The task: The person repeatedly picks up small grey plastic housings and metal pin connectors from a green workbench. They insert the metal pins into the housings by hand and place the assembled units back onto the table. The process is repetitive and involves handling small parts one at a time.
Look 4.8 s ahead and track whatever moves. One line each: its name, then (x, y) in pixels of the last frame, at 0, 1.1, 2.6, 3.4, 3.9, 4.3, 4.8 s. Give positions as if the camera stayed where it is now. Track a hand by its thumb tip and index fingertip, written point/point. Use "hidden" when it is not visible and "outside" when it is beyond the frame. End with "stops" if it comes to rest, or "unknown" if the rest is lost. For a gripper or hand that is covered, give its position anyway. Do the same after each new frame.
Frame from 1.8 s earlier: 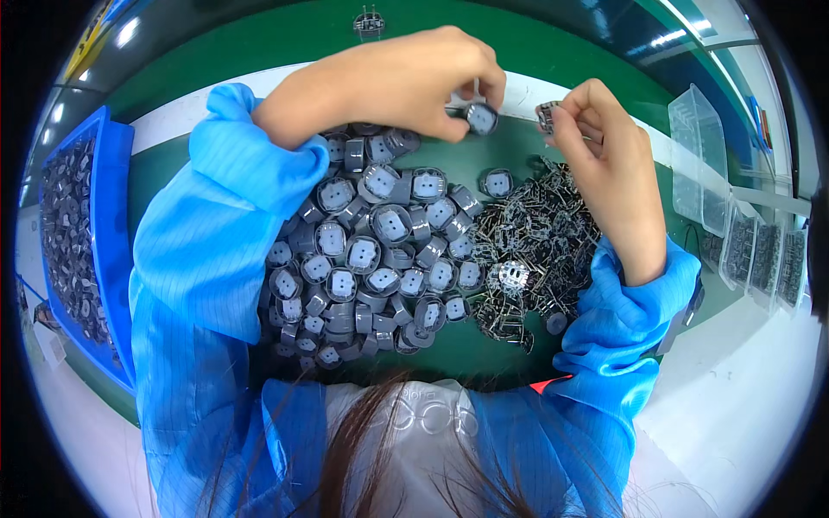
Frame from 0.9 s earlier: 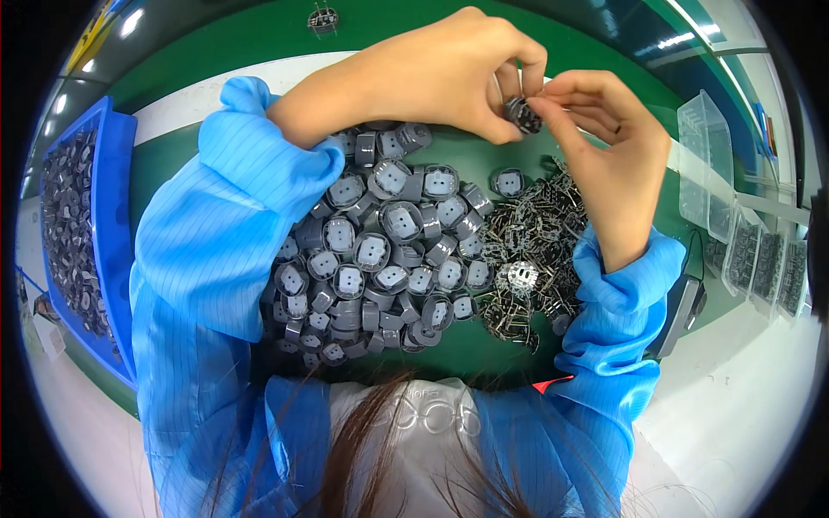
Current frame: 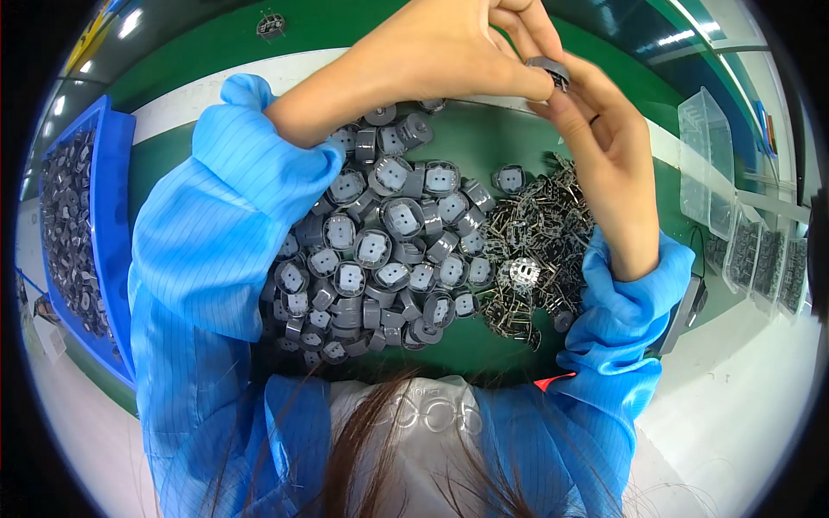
grey plastic housing: (548, 70) (220, 33) stops
metal pin connector: (558, 79) hidden (220, 35) stops
grey plastic housing: hidden (460, 101) (539, 97) (553, 101) (543, 70) hidden hidden
metal pin connector: hidden (542, 126) (550, 100) (561, 95) (546, 74) hidden hidden
grey plastic housing: (509, 179) (509, 179) (509, 179) (509, 179) (509, 179) (509, 179) (498, 160)
left hand: (551, 94)/(540, 70) (436, 112)/(458, 85) (542, 137)/(539, 85) (547, 103)/(559, 92) (524, 65)/(523, 48) outside (487, 186)/(525, 159)
right hand: (551, 89)/(550, 49) (550, 135)/(527, 106) (570, 91)/(578, 72) (562, 86)/(567, 49) (549, 101)/(552, 77) (551, 188)/(540, 172) (556, 162)/(552, 154)

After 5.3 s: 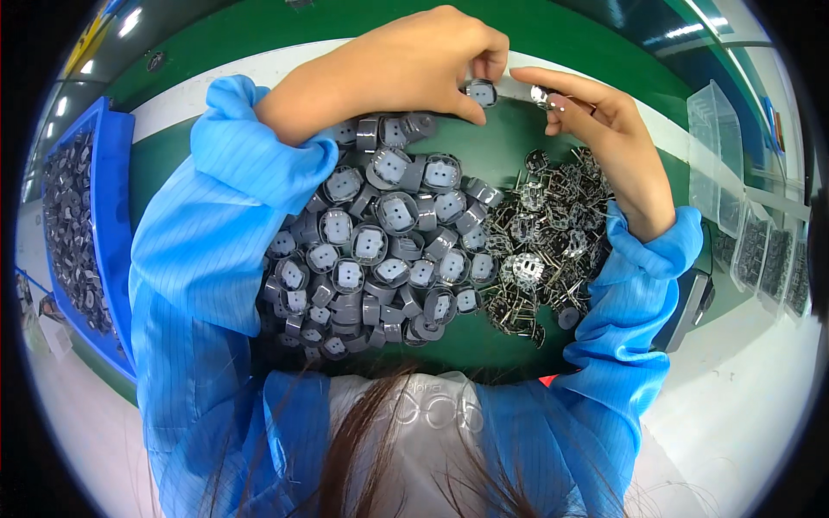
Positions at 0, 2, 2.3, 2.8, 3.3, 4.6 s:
grey plastic housing: (481, 93) (549, 84) (550, 82) (537, 59) (462, 12) (312, 14)
metal pin connector: (541, 98) (562, 91) (563, 89) (544, 61) (465, 18) (312, 17)
grey plastic housing: (415, 82) (415, 82) (415, 82) (415, 82) (415, 82) (514, 94)
left hand: (463, 115)/(491, 77) (539, 112)/(544, 82) (539, 112)/(554, 81) (531, 93)/(541, 64) (443, 20)/(451, 7) (522, 128)/(530, 112)
right hand: (548, 104)/(515, 75) (572, 79)/(578, 63) (577, 79)/(583, 65) (558, 70)/(558, 30) (539, 121)/(544, 91) (543, 102)/(534, 75)

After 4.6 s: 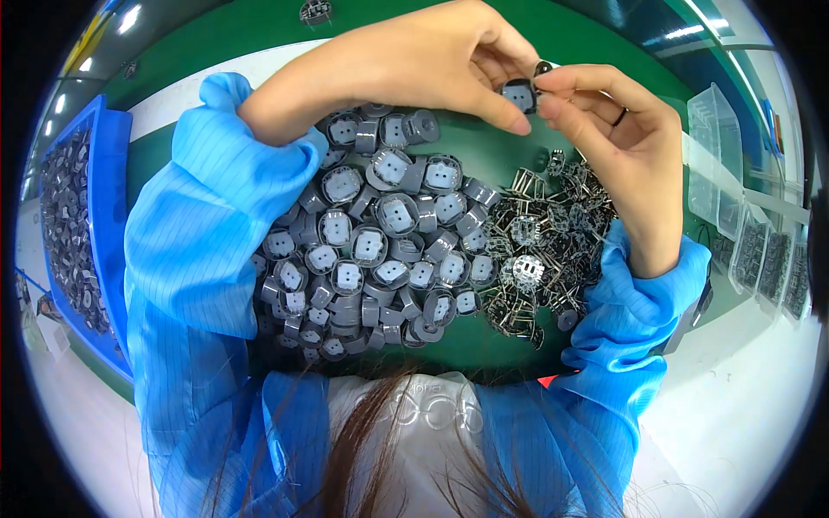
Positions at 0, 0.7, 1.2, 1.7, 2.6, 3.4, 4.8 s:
grey plastic housing: (518, 96) (544, 86) (541, 98) (543, 81) hidden hidden (199, 38)
metal pin connector: (544, 74) (566, 83) (552, 104) (552, 83) hidden hidden (199, 40)
grey plastic housing: (424, 126) (424, 126) (424, 126) (424, 126) (424, 126) (525, 81) (535, 86)
metal pin connector: hidden hidden hidden hidden (559, 143) (522, 117) (547, 90)
left hand: (525, 130)/(533, 113) (541, 121)/(551, 80) (533, 126)/(545, 105) (529, 92)/(546, 77) (427, 66)/(453, 34) (503, 109)/(521, 80) (526, 108)/(539, 91)
right hand: (547, 104)/(538, 77) (582, 82)/(587, 55) (571, 89)/(569, 67) (545, 79)/(546, 31) (535, 154)/(553, 135) (534, 121)/(535, 92) (546, 95)/(551, 37)

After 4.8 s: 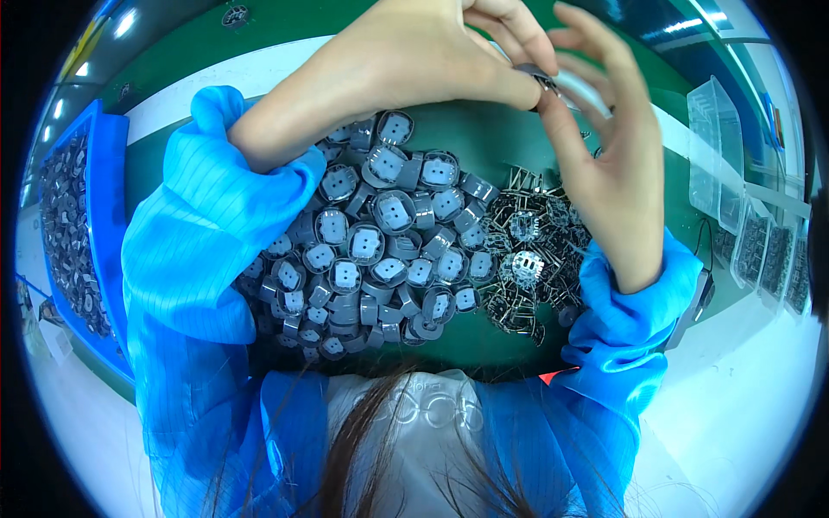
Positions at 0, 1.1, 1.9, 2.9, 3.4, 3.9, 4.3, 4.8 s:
grey plastic housing: (534, 80) (360, 6) (360, 6) (360, 6) (360, 6) (360, 6) (360, 6) hidden
metal pin connector: (545, 84) (360, 9) (360, 9) (360, 9) (360, 9) (360, 9) (360, 9) hidden
grey plastic housing: hidden (456, 171) (587, 200) (576, 195) (591, 172) hidden hidden hidden
metal pin connector: hidden (547, 167) (605, 201) (585, 201) (600, 189) hidden hidden hidden
grey plastic housing: (478, 186) (478, 186) (478, 186) (478, 186) (478, 186) (478, 186) (502, 199) (554, 172)
metal pin connector: hidden hidden hidden hidden hidden (531, 221) (605, 200) (574, 192)
left hand: (525, 103)/(538, 86) (443, 188)/(474, 166) (539, 225)/(578, 190) (537, 217)/(563, 183) (545, 196)/(559, 159) outside (491, 229)/(509, 190) (527, 216)/(528, 175)
right hand: (546, 89)/(550, 31) (560, 164)/(531, 144) (593, 214)/(606, 202) (588, 210)/(610, 188) (599, 175)/(617, 123) (541, 237)/(544, 186) (583, 205)/(601, 156) (568, 211)/(589, 158)

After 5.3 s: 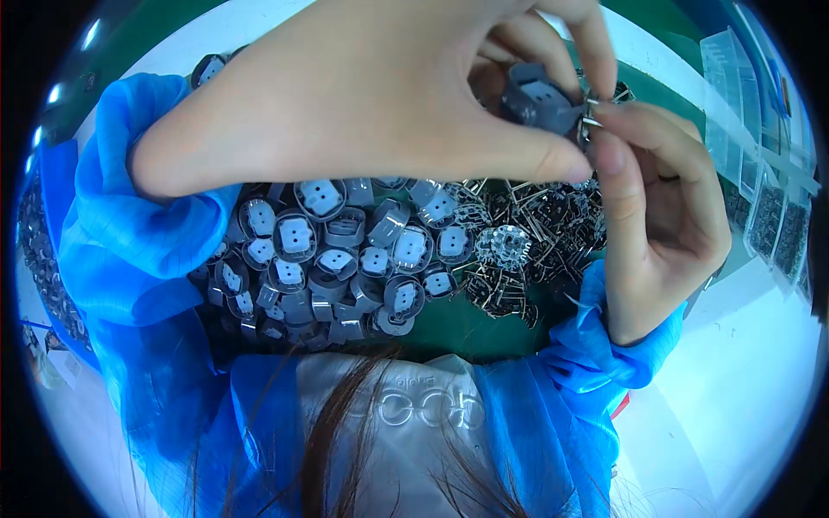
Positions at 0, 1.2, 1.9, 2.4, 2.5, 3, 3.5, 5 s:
grey plastic housing: (541, 104) (533, 148) (527, 155) (565, 110) (588, 123) (523, 15) hidden hidden
metal pin connector: (586, 123) (551, 156) (546, 163) (580, 124) (606, 140) hidden hidden hidden
grey plastic housing: (400, 114) (400, 114) (400, 114) (400, 114) (400, 114) (400, 114) (400, 114) (527, 124)
metal pin connector: hidden hidden hidden hidden hidden (504, 108) (556, 99) (542, 136)
left hand: (531, 183)/(541, 119) (527, 198)/(592, 94) (521, 199)/(581, 97) (514, 166)/(559, 83) (518, 157)/(561, 80) outside (420, 48)/(446, 15) (519, 166)/(538, 128)
right hand: (586, 154)/(593, 113) (569, 150)/(588, 130) (569, 148)/(586, 129) (572, 135)/(613, 59) (586, 146)/(629, 56) (551, 111)/(575, 55) (523, 112)/(560, 55) (561, 126)/(572, 106)

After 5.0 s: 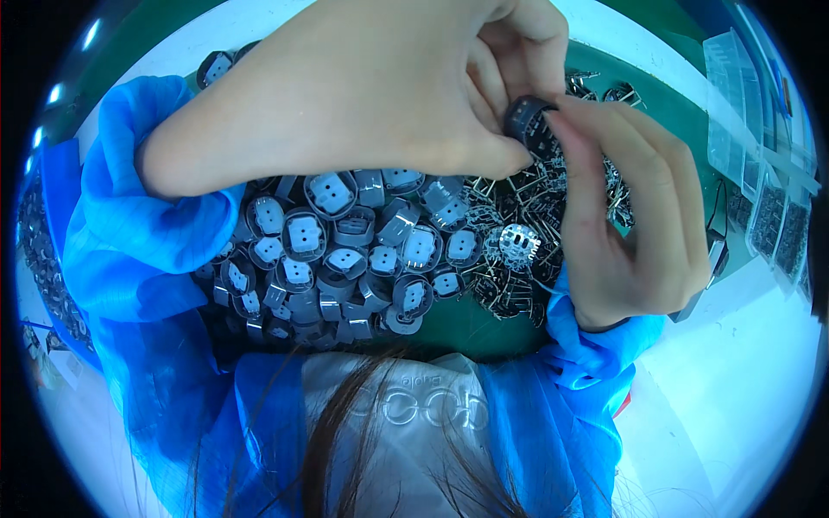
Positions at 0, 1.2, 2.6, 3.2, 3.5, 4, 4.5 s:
grey plastic housing: (438, 189) (438, 189) (533, 106) (525, 120) (550, 127) (547, 132) (545, 113)
metal pin connector: hidden (452, 149) (558, 173) (586, 149) (569, 140) (567, 141) (567, 122)
left hand: (522, 169)/(540, 126) outside (470, 156)/(516, 100) (477, 162)/(516, 113) (482, 159)/(520, 111) (481, 151)/(515, 104) (493, 140)/(524, 98)
right hand: (563, 122)/(575, 101) (494, 145)/(486, 104) (587, 156)/(601, 116) (589, 139)/(626, 99) (576, 146)/(615, 120) (579, 139)/(606, 123) (575, 126)/(612, 77)

